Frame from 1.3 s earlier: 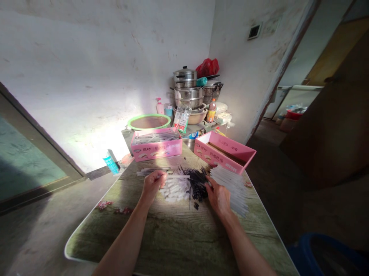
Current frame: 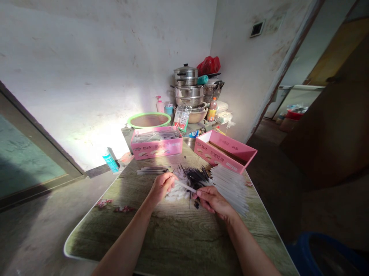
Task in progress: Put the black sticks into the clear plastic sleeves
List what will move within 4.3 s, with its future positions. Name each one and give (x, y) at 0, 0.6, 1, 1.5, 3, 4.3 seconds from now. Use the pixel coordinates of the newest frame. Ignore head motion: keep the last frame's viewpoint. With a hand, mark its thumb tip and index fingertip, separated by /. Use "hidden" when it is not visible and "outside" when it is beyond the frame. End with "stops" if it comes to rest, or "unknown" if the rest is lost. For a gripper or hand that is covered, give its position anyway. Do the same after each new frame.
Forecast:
clear plastic sleeve: (185, 186) (183, 184) (185, 184) (190, 176) hidden hidden
clear plastic sleeve: hidden hidden hidden hidden (220, 175) (187, 182)
left hand: (175, 178)/(178, 181) (173, 175)/(171, 183) (174, 179)/(176, 179) (163, 172)/(165, 174) (153, 177)/(155, 176) (174, 179)/(175, 178)
right hand: (198, 191)/(194, 199) (195, 192)/(198, 200) (196, 188)/(194, 197) (203, 184)/(199, 185) (222, 178)/(223, 173) (203, 182)/(201, 191)

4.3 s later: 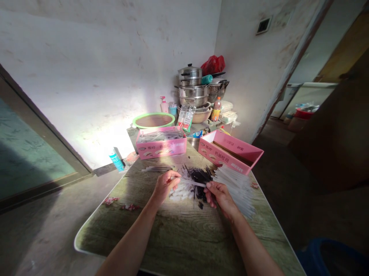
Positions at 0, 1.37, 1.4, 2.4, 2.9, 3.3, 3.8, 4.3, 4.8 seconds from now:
clear plastic sleeve: (192, 182) (191, 185) (191, 185) (187, 180) (190, 183) (218, 178) (192, 186) (191, 185) (187, 184)
left hand: (179, 179)/(180, 178) (179, 179)/(178, 182) (179, 179)/(178, 182) (175, 176)/(175, 180) (178, 178)/(177, 180) (159, 169)/(160, 171) (183, 182)/(185, 182) (182, 179)/(182, 183) (177, 177)/(179, 180)
right hand: (208, 183)/(206, 192) (203, 190)/(204, 194) (203, 191)/(204, 194) (206, 188)/(207, 191) (206, 186)/(204, 191) (217, 180)/(217, 186) (203, 187)/(201, 196) (202, 189)/(201, 198) (199, 190)/(199, 199)

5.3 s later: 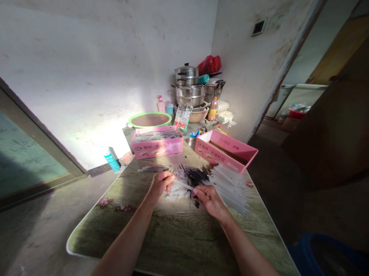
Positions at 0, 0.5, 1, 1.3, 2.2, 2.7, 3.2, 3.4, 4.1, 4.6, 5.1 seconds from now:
clear plastic sleeve: (184, 184) (220, 173) (232, 175) hidden hidden hidden hidden hidden hidden hidden hidden
clear plastic sleeve: hidden hidden hidden hidden hidden hidden (191, 186) (192, 184) (184, 182) stops
left hand: (171, 174)/(171, 178) (173, 179)/(175, 180) (158, 172)/(160, 170) (145, 171)/(146, 166) (153, 176)/(156, 171) (154, 174)/(155, 174) (185, 185)/(187, 185) (180, 181)/(181, 171) (170, 174)/(171, 179) stops
right hand: (196, 190)/(199, 200) (222, 177)/(221, 174) (233, 177)/(236, 174) (232, 176)/(237, 174) (205, 185)/(203, 182) (204, 184)/(201, 183) (199, 184)/(197, 193) (201, 184)/(200, 191) (198, 187)/(199, 192) (198, 187)/(197, 193) (196, 190)/(198, 194)

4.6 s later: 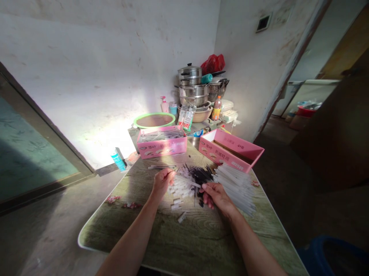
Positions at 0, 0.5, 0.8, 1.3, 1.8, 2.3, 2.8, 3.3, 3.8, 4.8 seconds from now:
clear plastic sleeve: (188, 181) (187, 182) (181, 177) (187, 178) (218, 177) (191, 178) (190, 184) (189, 183) (190, 181) (226, 173)
left hand: (174, 173)/(174, 178) (174, 173)/(175, 177) (170, 170)/(170, 174) (173, 172)/(172, 178) (156, 167)/(158, 169) (177, 176)/(178, 175) (180, 176)/(180, 181) (178, 179)/(180, 177) (165, 168)/(165, 172) (155, 171)/(156, 163)
right hand: (202, 186)/(202, 192) (201, 189)/(202, 193) (204, 186)/(205, 190) (204, 183)/(204, 193) (218, 179)/(218, 184) (209, 179)/(206, 189) (200, 189)/(202, 198) (199, 187)/(194, 194) (200, 189)/(202, 198) (229, 175)/(230, 173)

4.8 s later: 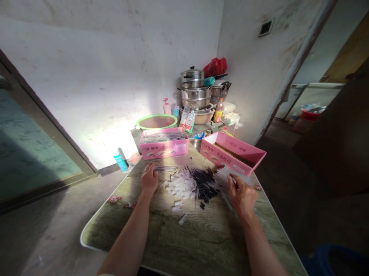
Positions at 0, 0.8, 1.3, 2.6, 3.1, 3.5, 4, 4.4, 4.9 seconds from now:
clear plastic sleeve: hidden hidden (195, 183) (192, 185) (192, 186) (187, 179) (186, 179) (182, 177) (190, 181)
left hand: (156, 172)/(158, 164) (172, 177)/(174, 175) (179, 183)/(182, 181) (178, 181)/(179, 182) (178, 181)/(180, 182) (174, 177)/(175, 179) (174, 177)/(175, 179) (170, 174)/(171, 175) (177, 179)/(179, 178)
right hand: (231, 178)/(232, 176) (213, 182)/(209, 184) (209, 182)/(207, 193) (205, 186)/(204, 195) (203, 189)/(204, 196) (208, 186)/(209, 191) (208, 184)/(204, 185) (211, 184)/(211, 189) (210, 183)/(207, 188)

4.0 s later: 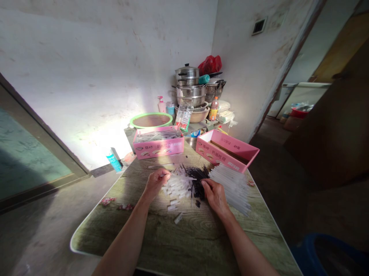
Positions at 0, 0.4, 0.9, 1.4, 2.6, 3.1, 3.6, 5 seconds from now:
clear plastic sleeve: (181, 177) (177, 176) (185, 179) (187, 186) (185, 185) (215, 172) (230, 172) hidden
left hand: (169, 176)/(170, 178) (165, 173)/(166, 174) (172, 178)/(174, 176) (175, 180)/(178, 180) (175, 178)/(175, 181) (169, 174)/(172, 173) (159, 170)/(161, 165) (175, 182)/(177, 181)
right hand: (203, 182)/(199, 183) (206, 182)/(206, 186) (205, 181)/(202, 186) (198, 190)/(194, 199) (196, 189)/(193, 198) (218, 177)/(216, 174) (232, 176)/(236, 172) (205, 180)/(203, 191)

